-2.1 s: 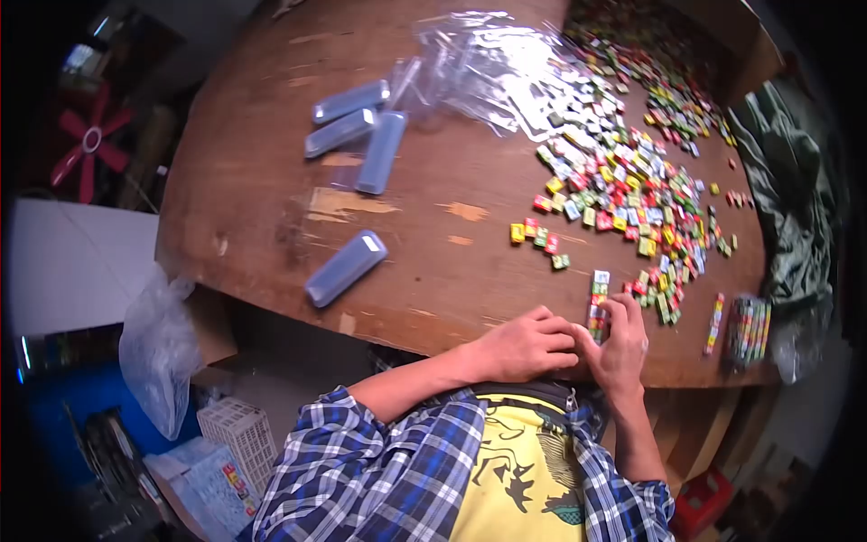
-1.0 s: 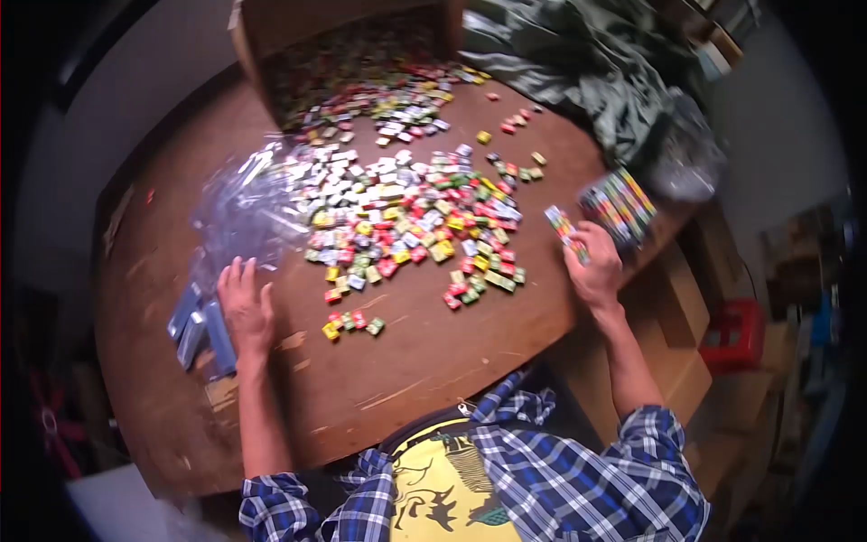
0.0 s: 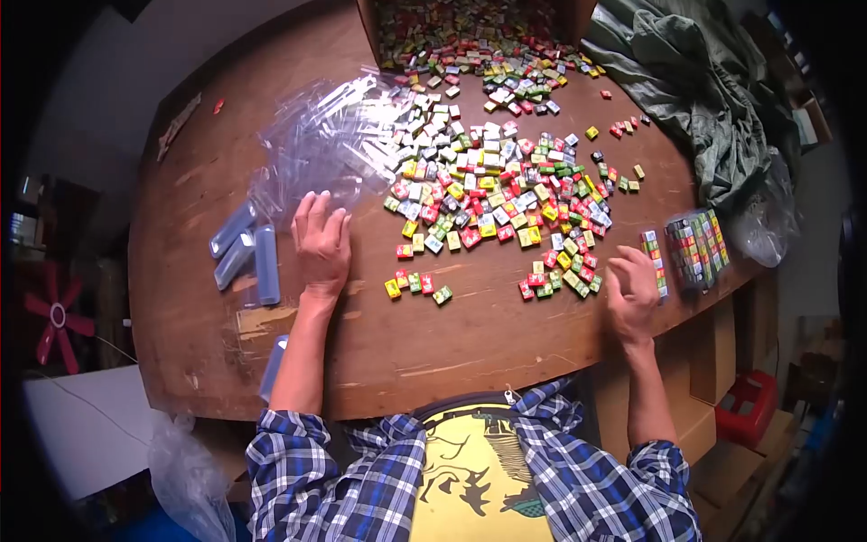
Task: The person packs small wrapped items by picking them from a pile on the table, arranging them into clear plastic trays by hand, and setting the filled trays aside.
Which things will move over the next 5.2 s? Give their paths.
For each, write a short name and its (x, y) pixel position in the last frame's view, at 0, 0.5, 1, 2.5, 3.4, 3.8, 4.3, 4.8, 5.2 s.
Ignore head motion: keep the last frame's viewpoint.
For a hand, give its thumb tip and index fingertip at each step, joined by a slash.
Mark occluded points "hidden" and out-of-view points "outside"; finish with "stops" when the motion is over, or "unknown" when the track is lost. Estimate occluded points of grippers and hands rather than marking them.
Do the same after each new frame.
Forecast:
clear plastic tray: hidden (328, 282) (471, 313) (488, 317) stops
small green wrapped item: (442, 294) hidden hidden (489, 330) stops
small red wrapped item: (427, 283) hidden hidden (485, 319) (488, 322) (488, 322) (485, 319) (490, 319) (492, 323)
small green wrapped item: hidden hidden hidden (508, 257) (496, 289) (490, 305) (490, 302) (492, 308) (495, 310)
left hand: (347, 220)/(341, 210) (331, 333)/(326, 328) (462, 356)/(459, 349) (478, 376)/(486, 359) stops
right hand: (612, 271)/(616, 260) (393, 307)/(380, 296) (514, 264)/(501, 256) (492, 333)/(494, 318) (509, 298)/(506, 289) (501, 313)/(503, 308) (492, 338)/(487, 321) (491, 337)/(491, 313) (570, 252)/(570, 242)

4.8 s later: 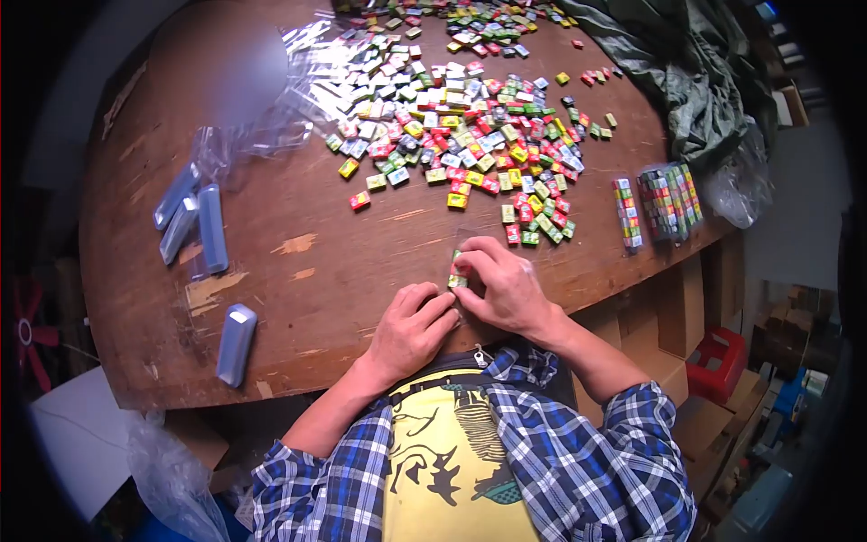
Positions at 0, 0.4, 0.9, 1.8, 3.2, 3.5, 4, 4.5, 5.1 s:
small black wrapped item: hidden hidden hidden hidden (471, 277) (453, 300) stops
small yellow wrapped item: (457, 201) (457, 201) (457, 201) (457, 201) (457, 201) (457, 201) (457, 201) (454, 199) (469, 222)
right hand: (460, 288)/(460, 261) (543, 195)/(543, 185) (545, 186)/(542, 179) (453, 245)/(461, 237) (480, 277)/(478, 265) (466, 302)/(467, 292) (468, 217)/(463, 203) (462, 210)/(459, 204) (478, 231)/(477, 223)

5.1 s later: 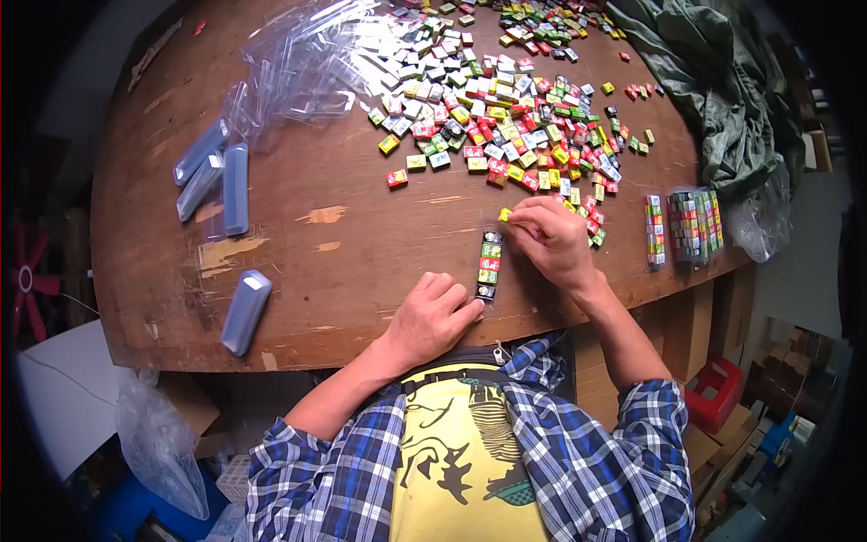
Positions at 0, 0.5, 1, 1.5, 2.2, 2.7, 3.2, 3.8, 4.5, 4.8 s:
clear plastic tray: (489, 263) (487, 262) (487, 258) (488, 257) (487, 262) (487, 260) (489, 257) (491, 257) (523, 256) (655, 225)
small yellow wrapped item: (505, 215) (495, 249) (487, 229) (486, 247) (490, 247) (490, 247) (490, 247) (490, 247) hidden hidden
small yellow wrapped item: (389, 144) (389, 144) (389, 144) (389, 144) (389, 144) (389, 147) (491, 278) (490, 271) hidden hidden
left hand: (475, 316)/(477, 305) (486, 318)/(485, 283) (482, 313)/(483, 286) (483, 314)/(484, 289) (479, 314)/(478, 289) (477, 312)/(476, 287) (478, 314)/(480, 289) (482, 318)/(487, 297) (476, 332)/(493, 318) (477, 326)/(492, 313)
right hand: (513, 226)/(514, 218) (499, 258)/(501, 248) (497, 237)/(498, 228) (497, 251)/(497, 246) (421, 174)/(409, 163) (400, 147)/(387, 139) (501, 286)/(502, 275) (494, 276)/(499, 265) (519, 272)/(527, 255) (641, 231)/(650, 223)

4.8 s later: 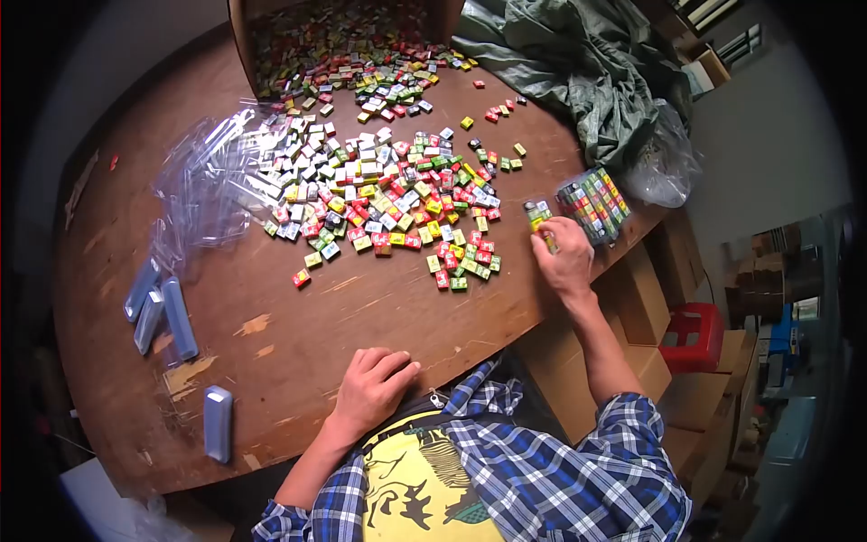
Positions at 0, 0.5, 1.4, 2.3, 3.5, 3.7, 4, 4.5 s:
clear plastic tray: hidden hidden (146, 263) (143, 267) (415, 350) (411, 343) stops
left hand: (408, 380)/(415, 365) (408, 378)/(413, 363) (409, 386)/(411, 369) (352, 409)/(345, 402) (431, 401)/(428, 377) (432, 400)/(425, 379) (422, 390)/(416, 377) (421, 385)/(417, 374)
right hand: (533, 240)/(539, 230) (527, 225)/(536, 212) (265, 297)/(242, 290) (167, 264)/(153, 267) (423, 337)/(420, 309) (426, 300)/(428, 281) (416, 271)/(411, 263) (427, 284)/(424, 276)

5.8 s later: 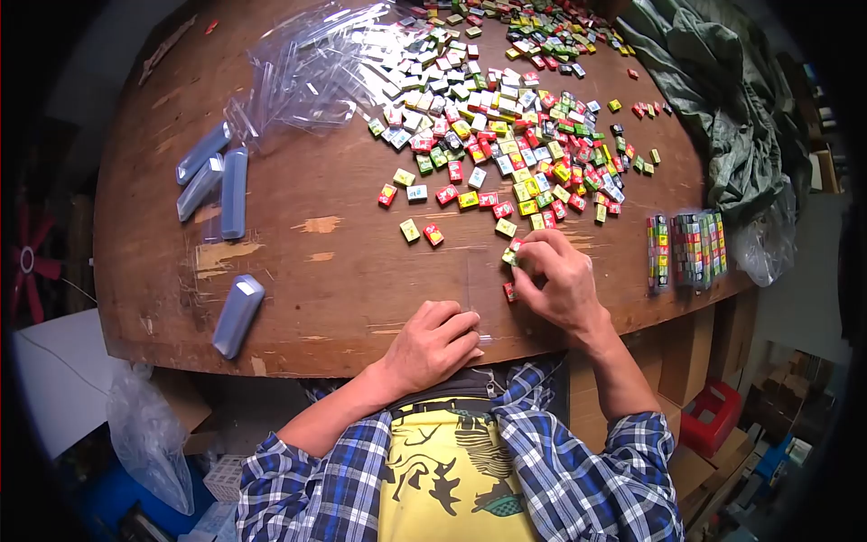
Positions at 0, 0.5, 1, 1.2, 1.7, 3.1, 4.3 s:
small red wrapped item: (516, 245) (484, 270) stops
small green wrapped item: (509, 257) (483, 285) stops
small red wrapped item: (509, 291) (503, 295) (497, 299) (513, 282) (481, 298) stops
small pale yellow wrapped item: (505, 228) (505, 228) (505, 228) (505, 228) (504, 225) (486, 257) (486, 257)
small pale yellow wrapped item: (409, 230) (409, 230) (409, 230) (409, 230) (409, 230) (484, 318) (480, 310)
right hand: (514, 267)/(518, 252) (501, 290)/(500, 277) (500, 308)/(503, 296) (515, 296)/(520, 285) (510, 234)/(509, 221) (487, 322)/(491, 312) (508, 161)/(509, 147)

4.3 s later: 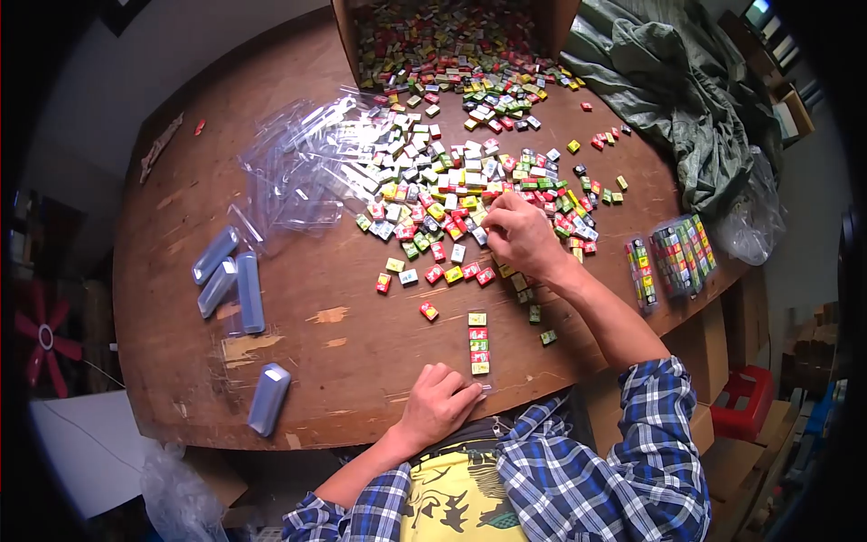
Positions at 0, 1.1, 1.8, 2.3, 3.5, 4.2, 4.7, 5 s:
clear plastic tray: (478, 346) (478, 343) (479, 344) (478, 344) (482, 348) (486, 342) (610, 294) (643, 267)
small black wrapped item: hidden (469, 227) (480, 304) (473, 310) (477, 312) hidden hidden hidden
right hand: (482, 231)/(481, 218) (462, 238)/(471, 226) (493, 308)/(485, 294) (483, 315)/(483, 304) (493, 383)/(493, 374) (480, 356)/(492, 338) (605, 308)/(612, 302) (640, 277)/(648, 271)

